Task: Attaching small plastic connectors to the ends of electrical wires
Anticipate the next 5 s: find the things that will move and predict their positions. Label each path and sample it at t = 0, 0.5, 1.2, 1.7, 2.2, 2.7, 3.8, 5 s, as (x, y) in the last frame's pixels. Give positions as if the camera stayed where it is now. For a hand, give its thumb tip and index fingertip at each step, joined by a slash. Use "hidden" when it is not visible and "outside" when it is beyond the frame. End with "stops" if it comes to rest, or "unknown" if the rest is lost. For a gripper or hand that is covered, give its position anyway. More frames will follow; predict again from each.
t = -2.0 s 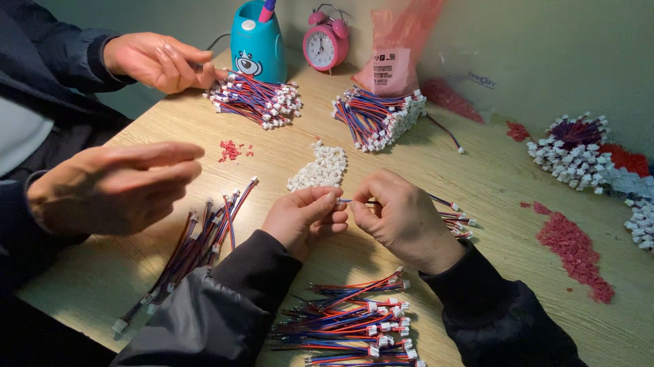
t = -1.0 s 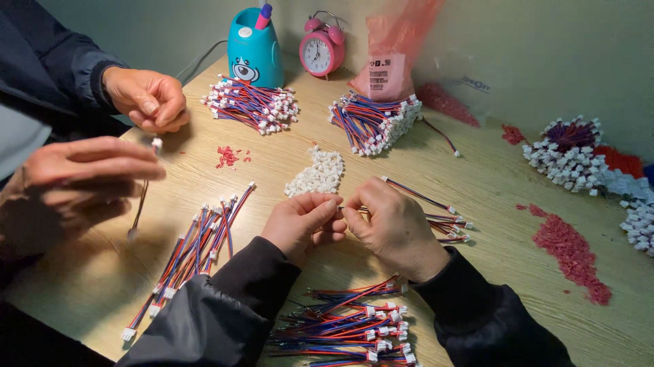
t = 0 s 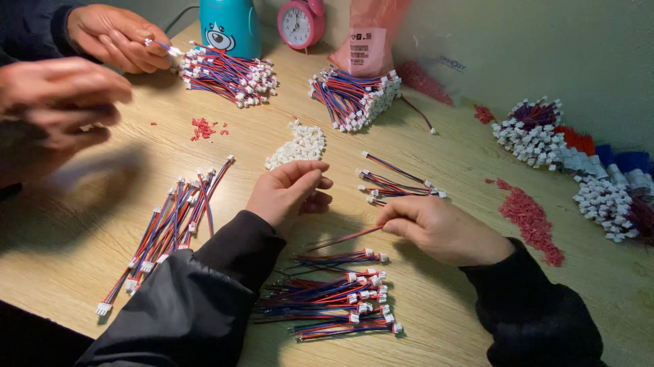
red, blue and black wire with white plug: (349, 236) (344, 193) (335, 192) (340, 189) (336, 187) (336, 189) (345, 197) (341, 196)
left hand: (320, 174)/(325, 167) (337, 198)/(342, 195) (324, 192)/(325, 193) (316, 177)/(322, 176) (326, 185)/(326, 187) (325, 184)/(326, 186) (292, 185)/(290, 174) (325, 178)/(330, 185)
right hand: (382, 227)/(376, 231) (346, 195)/(340, 191) (340, 190)/(336, 186) (347, 187)/(350, 198) (345, 188)/(345, 197) (342, 191)/(337, 196) (345, 194)/(347, 201) (343, 191)/(347, 201)

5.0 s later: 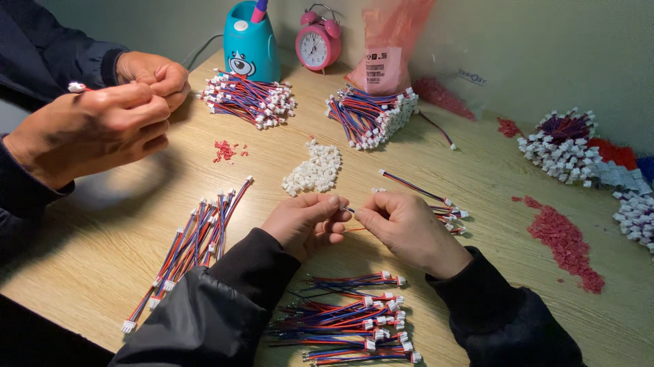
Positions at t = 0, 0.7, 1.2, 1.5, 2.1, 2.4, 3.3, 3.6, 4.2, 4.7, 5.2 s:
red, blue and black wire with white plug: (357, 216) (358, 218) (357, 216) (357, 217) (358, 218) (355, 219) (349, 209) (348, 208) (351, 203) stops
small white plastic connector: (343, 207) (345, 208) (343, 207) (343, 208) (346, 209) (347, 212) (335, 202) (331, 197) (332, 200) (334, 201) (339, 201)
left hand: (341, 198)/(346, 204) (341, 200)/(346, 205) (340, 197)/(345, 206) (340, 198)/(345, 205) (344, 201)/(344, 207) (345, 203)/(345, 208) (332, 191)/(331, 188) (328, 188)/(326, 183) (330, 191)/(329, 186) stops
right hand: (358, 211)/(362, 222) (360, 214)/(365, 224) (359, 215)/(362, 222) (358, 215)/(363, 223) (359, 216)/(365, 224) (356, 215)/(362, 226) (342, 214)/(341, 212) (334, 216)/(338, 216) (353, 205)/(356, 212) stops

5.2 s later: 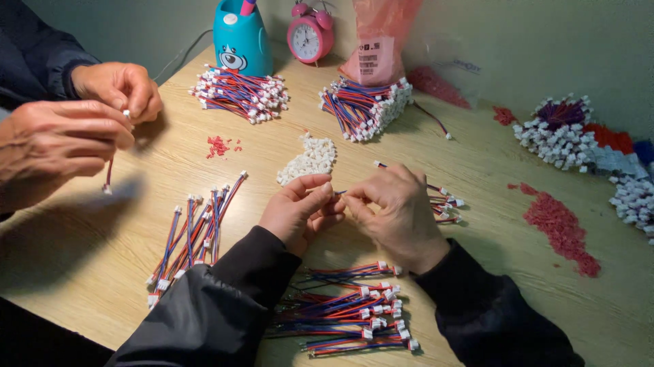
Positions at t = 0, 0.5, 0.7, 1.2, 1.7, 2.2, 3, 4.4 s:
red, blue and black wire with white plug: (349, 196) (404, 215) (413, 212) hidden hidden hidden hidden hidden
red, blue and black wire with white plug: (347, 271) (347, 271) (348, 272) (374, 241) (387, 220) (383, 221) (369, 215) (347, 203)
small white plastic connector: (335, 194) (382, 211) (384, 211) hidden hidden hidden hidden hidden
left hand: (328, 186)/(327, 179) (333, 194)/(332, 181) (334, 194)/(333, 182) (373, 241)/(373, 226) (349, 229)/(352, 229) (357, 221)/(356, 205) (339, 218)/(338, 217) (327, 190)/(329, 189)
right hand: (345, 197)/(348, 202) (381, 227)/(387, 217) (368, 271)/(376, 263) (372, 248)/(377, 244) (426, 214)/(421, 206) (417, 218)/(413, 210) (403, 210)/(397, 202) (349, 206)/(347, 207)

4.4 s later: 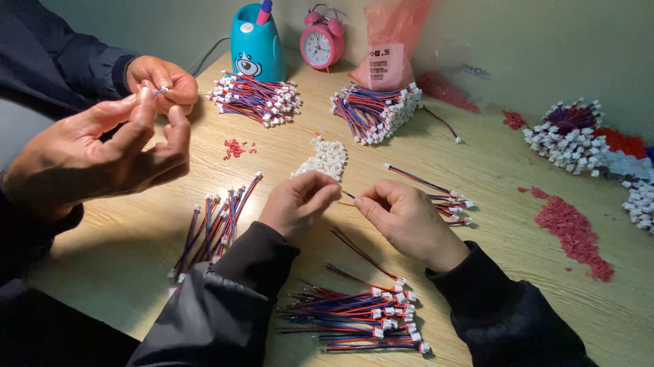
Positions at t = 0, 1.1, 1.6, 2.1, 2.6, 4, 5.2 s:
red, blue and black wire with white plug: (358, 202) (359, 211) (360, 210) (356, 208) (361, 207) (368, 212) (368, 213)
small white plastic connector: hidden hidden (339, 185) (344, 198) (344, 200) (354, 206) (354, 208)
left hand: (338, 189)/(340, 189) (333, 196)/(330, 185) (339, 188)/(336, 187) (344, 182)/(348, 192) (343, 186)/(349, 190) (351, 205)/(356, 196) (352, 203)/(354, 197)
right hand: (359, 205)/(357, 206) (362, 213)/(359, 216) (362, 213)/(360, 215) (359, 209)/(357, 212) (364, 208)/(365, 212) (371, 209)/(376, 215) (368, 211)/(373, 218)

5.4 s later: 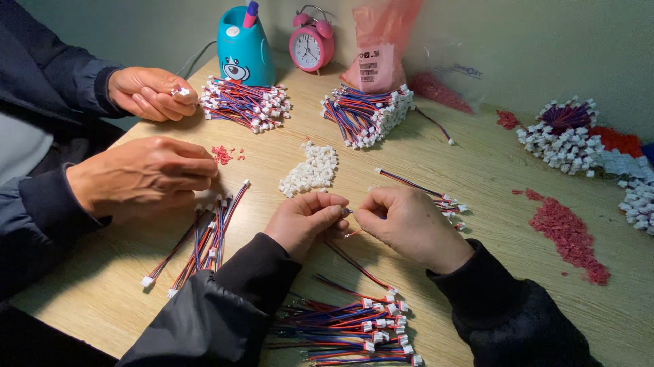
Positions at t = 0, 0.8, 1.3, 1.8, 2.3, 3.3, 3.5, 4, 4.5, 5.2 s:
red, blue and black wire with white plug: (358, 218) (354, 218) (354, 203) (355, 202) (356, 207) hidden hidden hidden hidden hidden
red, blue and black wire with white plug: (359, 267) (359, 267) (359, 267) (359, 267) (359, 267) (356, 237) (361, 212) (358, 219) (362, 211) (352, 206)
left hand: (341, 208)/(344, 201) (343, 212)/(339, 196) (334, 200)/(334, 185) (336, 202)/(336, 185) (338, 206)/(336, 189) (344, 226)/(340, 223) (341, 213)/(334, 213) (352, 222)/(354, 221) (335, 213)/(333, 217) (343, 206)/(342, 198)
right hand: (358, 214)/(361, 218) (354, 212)/(354, 213) (350, 209)/(351, 210) (355, 203)/(360, 209) (351, 206)/(354, 211) (360, 230)/(361, 232) (371, 221)/(369, 217) (362, 221)/(364, 220) (390, 195)/(387, 180) (365, 209)/(364, 217)

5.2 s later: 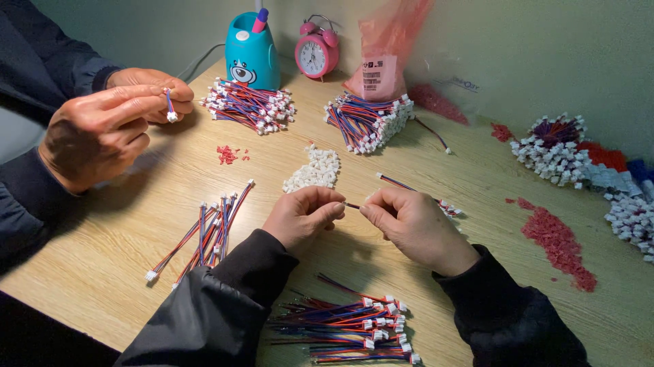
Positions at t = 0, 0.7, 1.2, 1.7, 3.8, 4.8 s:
red, blue and black wire with white plug: (355, 207) (353, 202) (352, 203) (351, 208) (364, 225) (364, 226)
left hand: (344, 208)/(343, 200) (342, 200)/(341, 196) (342, 199)/(340, 197) (340, 198)/(342, 202) (19, 61)/(45, 43) (326, 196)/(320, 198)
right hand: (367, 211)/(365, 218) (361, 203)/(360, 210) (362, 207)/(360, 211) (354, 210)/(350, 208) (362, 218)/(360, 218) (361, 223)/(362, 224)

